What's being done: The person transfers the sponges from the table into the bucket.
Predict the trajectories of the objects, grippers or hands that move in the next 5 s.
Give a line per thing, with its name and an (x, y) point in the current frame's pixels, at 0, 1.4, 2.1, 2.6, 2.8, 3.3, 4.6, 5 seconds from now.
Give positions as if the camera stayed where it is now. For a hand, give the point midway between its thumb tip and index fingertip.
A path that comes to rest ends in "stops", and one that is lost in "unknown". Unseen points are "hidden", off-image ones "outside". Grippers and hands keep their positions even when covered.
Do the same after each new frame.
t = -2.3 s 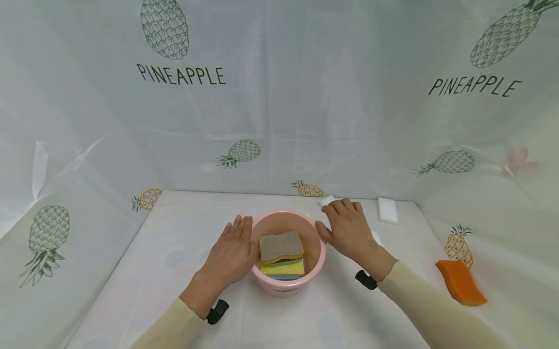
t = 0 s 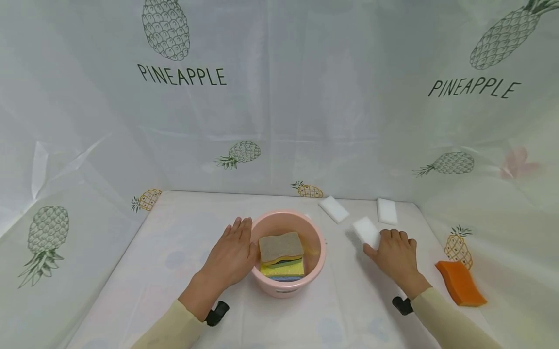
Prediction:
white rectangular sponge: (367, 232) (285, 244) (279, 247) (277, 255) stops
pink plastic bucket: (287, 254) (287, 259) (288, 259) (283, 260) (272, 260) stops
right hand: (380, 250) (301, 248) (294, 247) (308, 235) (301, 233) (325, 213) (316, 236) (317, 239)

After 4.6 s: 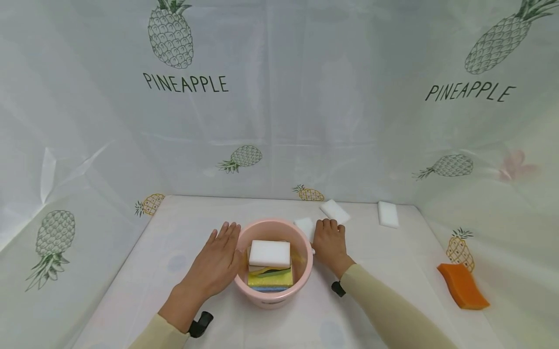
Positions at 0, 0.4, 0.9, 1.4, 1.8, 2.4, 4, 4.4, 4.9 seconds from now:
white rectangular sponge: (305, 229) (308, 229) (315, 228) (333, 221) (336, 213) (293, 247) (285, 271) (283, 274) (281, 281)
pink plastic bucket: (273, 263) (273, 263) (273, 263) (278, 262) (284, 260) stops
right hand: (318, 239) (319, 242) (323, 241) (345, 233) (348, 221) (305, 251) (298, 271) stops

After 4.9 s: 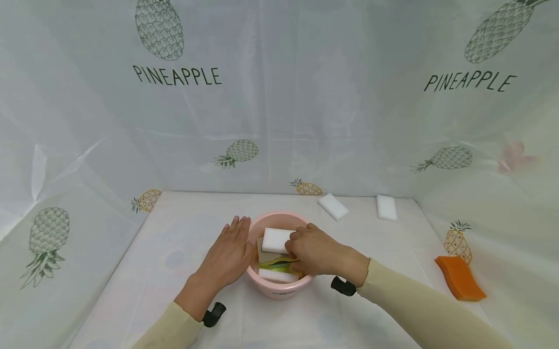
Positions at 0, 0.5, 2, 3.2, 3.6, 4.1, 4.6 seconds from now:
white rectangular sponge: (333, 207) (333, 207) (330, 204) (328, 199) (304, 202) (282, 233) (280, 236)
right hand: (296, 268) (296, 248) (344, 210) (339, 208) (316, 212) (293, 239) (289, 242)

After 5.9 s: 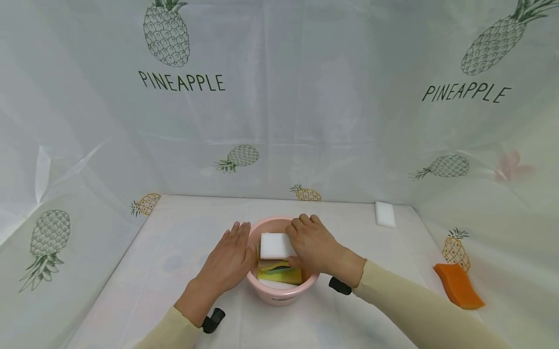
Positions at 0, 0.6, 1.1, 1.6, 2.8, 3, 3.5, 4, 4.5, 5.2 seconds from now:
white rectangular sponge: (279, 245) (280, 246) (282, 239) (280, 244) (280, 264) (280, 268) (283, 271) stops
right hand: (289, 252) (289, 251) (292, 247) (291, 251) (290, 268) (291, 273) (293, 274) (302, 249) (348, 230) (424, 261)

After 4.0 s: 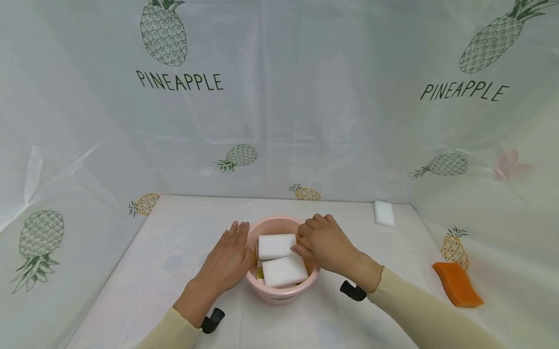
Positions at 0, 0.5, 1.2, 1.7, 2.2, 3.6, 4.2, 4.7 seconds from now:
orange sponge: (458, 284) (458, 284) (458, 284) (443, 266) (453, 272) (370, 236) (318, 213) (279, 232)
right hand: (301, 249) (347, 229) (423, 260) (453, 279) (466, 294) (385, 248) (328, 218) (286, 236)

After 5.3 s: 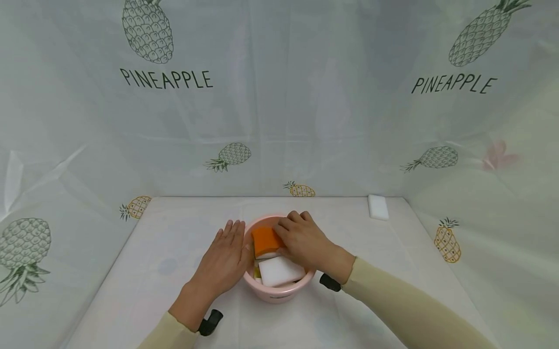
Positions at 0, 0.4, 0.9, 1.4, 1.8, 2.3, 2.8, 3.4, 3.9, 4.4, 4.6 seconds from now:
white rectangular sponge: (378, 207) (378, 207) (378, 207) (378, 207) (378, 207) (378, 207) (378, 207) (375, 202) (376, 204) (370, 202) (366, 202)
right hand: (276, 244) (276, 244) (278, 242) (306, 221) (343, 209) (379, 213) (385, 216) (382, 218) (384, 222) (381, 218) (380, 217)

